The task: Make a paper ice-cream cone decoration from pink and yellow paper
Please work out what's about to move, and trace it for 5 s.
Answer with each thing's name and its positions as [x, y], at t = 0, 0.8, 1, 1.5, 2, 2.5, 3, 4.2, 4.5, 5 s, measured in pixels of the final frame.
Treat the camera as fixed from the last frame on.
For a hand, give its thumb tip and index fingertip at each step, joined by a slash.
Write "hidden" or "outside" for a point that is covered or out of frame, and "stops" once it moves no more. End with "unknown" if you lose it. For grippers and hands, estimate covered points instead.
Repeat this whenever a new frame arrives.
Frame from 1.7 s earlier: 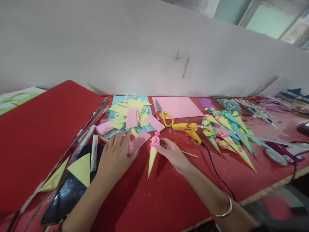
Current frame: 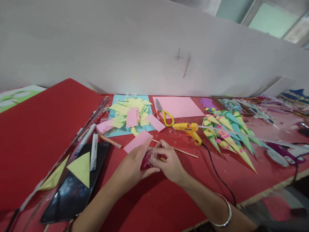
small plastic bag of pink clay: [149, 159] [152, 156] [148, 154] [132, 143] [136, 143] [135, 145] stops
left hand: [156, 166]/[155, 137] [146, 161]/[156, 143] [146, 157]/[152, 141] [135, 144]/[133, 130] [137, 146]/[138, 134] [137, 145]/[140, 137] [137, 145]/[140, 138] [138, 145]/[141, 138] [138, 145]/[142, 139] [138, 146]/[143, 140]
right hand: [149, 159]/[148, 160] [152, 153]/[152, 156] [160, 143]/[158, 144] [160, 144]/[159, 143] [160, 143]/[157, 141] [160, 143]/[158, 140] [160, 143]/[156, 142] [161, 141]/[156, 139] [159, 147]/[155, 141] [159, 143]/[157, 144]

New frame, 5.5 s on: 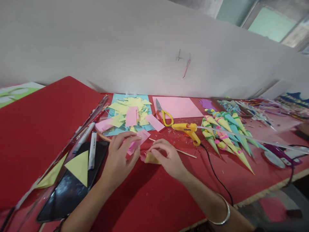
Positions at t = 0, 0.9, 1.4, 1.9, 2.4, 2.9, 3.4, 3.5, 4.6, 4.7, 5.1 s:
yellow paper cone with pink top: [152, 158] [152, 158] [151, 158] [151, 153] [157, 152] [153, 149] [152, 154] stops
small piece of pink clay: hidden hidden hidden hidden hidden hidden hidden [154, 144] [152, 149] stops
left hand: [137, 145]/[142, 140] [139, 148]/[144, 143] [138, 147]/[143, 142] [138, 146]/[142, 142] [144, 149]/[145, 143] [157, 158]/[159, 144] [155, 152]/[157, 146] [155, 153]/[157, 145] [156, 156]/[157, 142] stops
right hand: [153, 150]/[149, 152] [155, 147]/[151, 147] [148, 164]/[142, 166] [147, 168]/[141, 170] [154, 149]/[150, 148] [148, 159]/[146, 160] [156, 149]/[151, 146] [158, 146]/[153, 142] [153, 150]/[152, 143] [152, 151]/[152, 139] [152, 152]/[148, 141]

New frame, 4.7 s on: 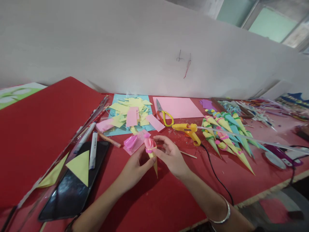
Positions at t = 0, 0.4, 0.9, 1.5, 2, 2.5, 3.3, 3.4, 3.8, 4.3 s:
yellow paper cone with pink top: [152, 155] [153, 156] [153, 156] [153, 157] [153, 156] [153, 159] [153, 160] [152, 162] [147, 168] [147, 168]
small plastic bag of pink clay: [132, 144] [132, 144] [132, 144] [132, 144] [132, 144] [132, 144] [132, 144] [131, 143] [136, 142] [144, 147]
left hand: [156, 156]/[158, 141] [156, 157]/[158, 143] [157, 158]/[159, 143] [156, 157]/[158, 144] [155, 158]/[158, 145] [156, 159]/[160, 148] [144, 147]/[137, 135] [137, 145]/[134, 134] [137, 144]/[137, 135] [141, 150]/[145, 143]
right hand: [153, 151]/[153, 139] [152, 152]/[148, 141] [153, 152]/[149, 141] [152, 152]/[148, 141] [152, 152]/[148, 141] [155, 147]/[152, 142] [156, 147]/[154, 146] [155, 148]/[155, 147] [157, 146]/[156, 143] [155, 151]/[148, 147]

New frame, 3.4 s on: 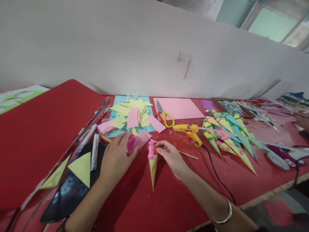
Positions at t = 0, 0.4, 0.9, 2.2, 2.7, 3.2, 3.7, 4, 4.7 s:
yellow paper cone with pink top: [153, 162] [148, 169] stops
small plastic bag of pink clay: [132, 144] [137, 143] [145, 148] [147, 160] [146, 157] [144, 154] [145, 156] stops
left hand: [138, 146]/[135, 135] [138, 145]/[138, 136] [142, 151]/[146, 144] [143, 162]/[147, 161] [147, 159]/[147, 159] [148, 155]/[151, 151] [150, 156]/[152, 154] [151, 157]/[151, 154] [152, 157]/[149, 155]
right hand: [156, 149]/[156, 147] [158, 147]/[157, 144] [156, 152]/[149, 148] [145, 162]/[142, 163] [158, 145]/[157, 146] [154, 151]/[149, 145] [154, 150]/[153, 150] [155, 148]/[152, 145] [155, 148]/[155, 144]

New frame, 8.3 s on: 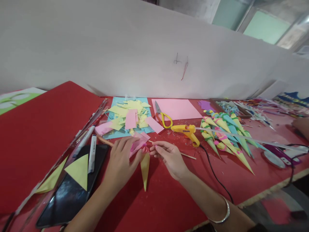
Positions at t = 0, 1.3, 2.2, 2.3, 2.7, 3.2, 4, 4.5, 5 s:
yellow paper cone with pink top: [145, 164] [146, 164] [140, 154] [141, 155] [142, 151] [143, 151] [149, 153] stops
small plastic bag of pink clay: [136, 146] [129, 145] stops
left hand: [141, 149]/[141, 141] [149, 160]/[144, 155] [144, 156]/[145, 140] [144, 156]/[148, 142] [145, 153]/[146, 140] [145, 154]/[146, 136] [152, 156]/[151, 140] stops
right hand: [156, 146]/[154, 145] [154, 148]/[152, 147] [155, 147]/[155, 145] [155, 148]/[155, 145] [154, 149]/[154, 146] stops

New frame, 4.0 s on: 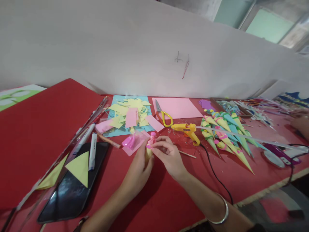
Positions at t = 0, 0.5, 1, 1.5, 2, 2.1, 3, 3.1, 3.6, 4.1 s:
small piece of pink clay: [151, 147] [151, 146] [151, 147] [150, 148] [150, 149] [150, 149] [150, 150] [150, 150] [149, 148] [150, 153]
left hand: [152, 155]/[152, 138] [153, 154]/[153, 138] [153, 154]/[153, 137] [149, 155]/[153, 139] [148, 155]/[152, 138] [148, 155]/[152, 138] [149, 155]/[152, 138] [149, 155]/[153, 138] [149, 153]/[150, 136] [150, 157]/[149, 152]

